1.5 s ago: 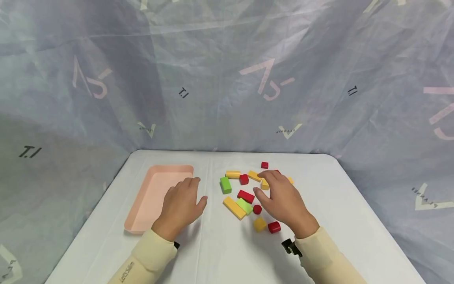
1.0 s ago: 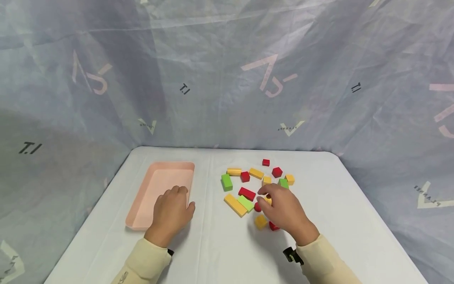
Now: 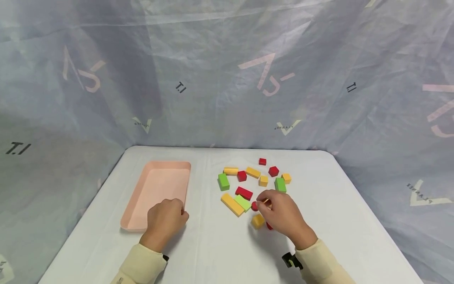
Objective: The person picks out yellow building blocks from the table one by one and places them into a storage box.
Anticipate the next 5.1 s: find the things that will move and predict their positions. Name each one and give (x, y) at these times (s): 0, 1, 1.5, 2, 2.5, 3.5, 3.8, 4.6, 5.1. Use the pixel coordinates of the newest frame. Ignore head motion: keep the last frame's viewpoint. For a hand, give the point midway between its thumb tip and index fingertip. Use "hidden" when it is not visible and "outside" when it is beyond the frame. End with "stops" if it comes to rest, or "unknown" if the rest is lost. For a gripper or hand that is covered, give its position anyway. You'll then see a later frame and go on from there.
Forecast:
pink plastic tray: (157, 194) (166, 196) (170, 197) (173, 198) (177, 199) (183, 200) stops
left hand: (180, 217) (189, 220) (193, 222) (197, 223) (202, 223) (196, 209) (169, 200) (160, 202) (158, 204)
right hand: (257, 203) (256, 209) (256, 211) (257, 211) (257, 212) (256, 213) (252, 212) (253, 214) (253, 216)

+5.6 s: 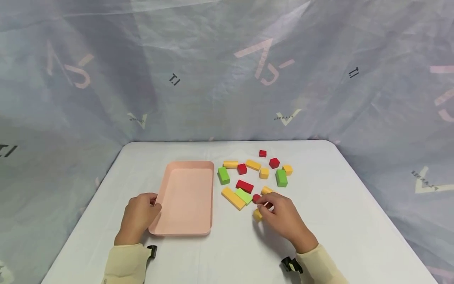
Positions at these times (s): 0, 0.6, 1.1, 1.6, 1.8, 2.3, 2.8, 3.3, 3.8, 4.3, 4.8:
yellow cube block: (258, 215) (258, 215) (258, 215) (259, 213) (259, 213) (260, 213) (259, 214) (259, 214) (258, 213) (254, 213) (248, 212)
right hand: (259, 207) (264, 206) (261, 208) (257, 211) (257, 212) (256, 214) (257, 216) (256, 216) (255, 216) (250, 216) (245, 215)

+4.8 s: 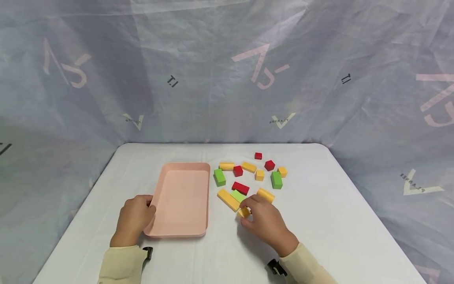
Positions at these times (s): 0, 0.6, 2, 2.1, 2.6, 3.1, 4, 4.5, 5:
yellow cube block: (244, 212) (235, 210) (213, 204) (212, 205) (207, 205) (200, 206) (195, 208) (192, 215) (192, 215)
right hand: (241, 215) (232, 213) (210, 208) (208, 207) (203, 207) (197, 209) (194, 211) (191, 208) (198, 209)

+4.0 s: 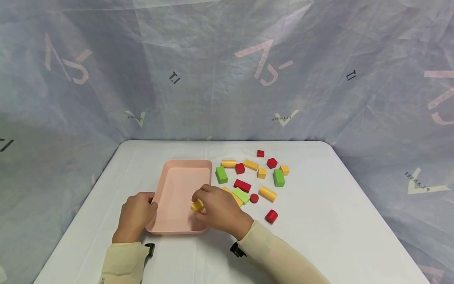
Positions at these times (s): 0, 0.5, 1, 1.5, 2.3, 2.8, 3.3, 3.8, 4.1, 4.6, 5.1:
right hand: (195, 209) (193, 206) (200, 207) (206, 203) (209, 204) (215, 204) (222, 200) (230, 199) (232, 199) (235, 198) (243, 197)

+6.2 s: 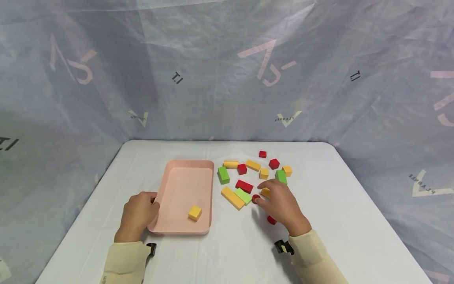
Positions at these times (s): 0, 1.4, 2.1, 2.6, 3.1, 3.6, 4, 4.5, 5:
right hand: (257, 197) (264, 195) (265, 193) (268, 193) (268, 190) (269, 188) (267, 185) (263, 186) (258, 186)

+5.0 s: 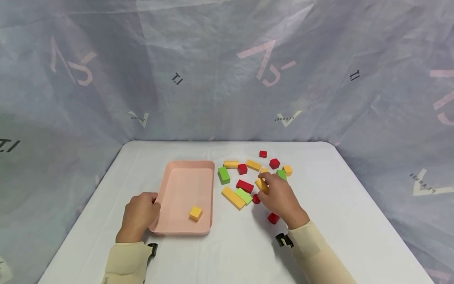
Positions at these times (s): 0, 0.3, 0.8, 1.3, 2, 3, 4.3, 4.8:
yellow cylinder block: (262, 186) (261, 187) (255, 188) (250, 189) (243, 189) (232, 193) (220, 199) (214, 201)
right hand: (259, 186) (257, 187) (253, 188) (248, 189) (241, 189) (227, 193) (215, 199) (209, 201)

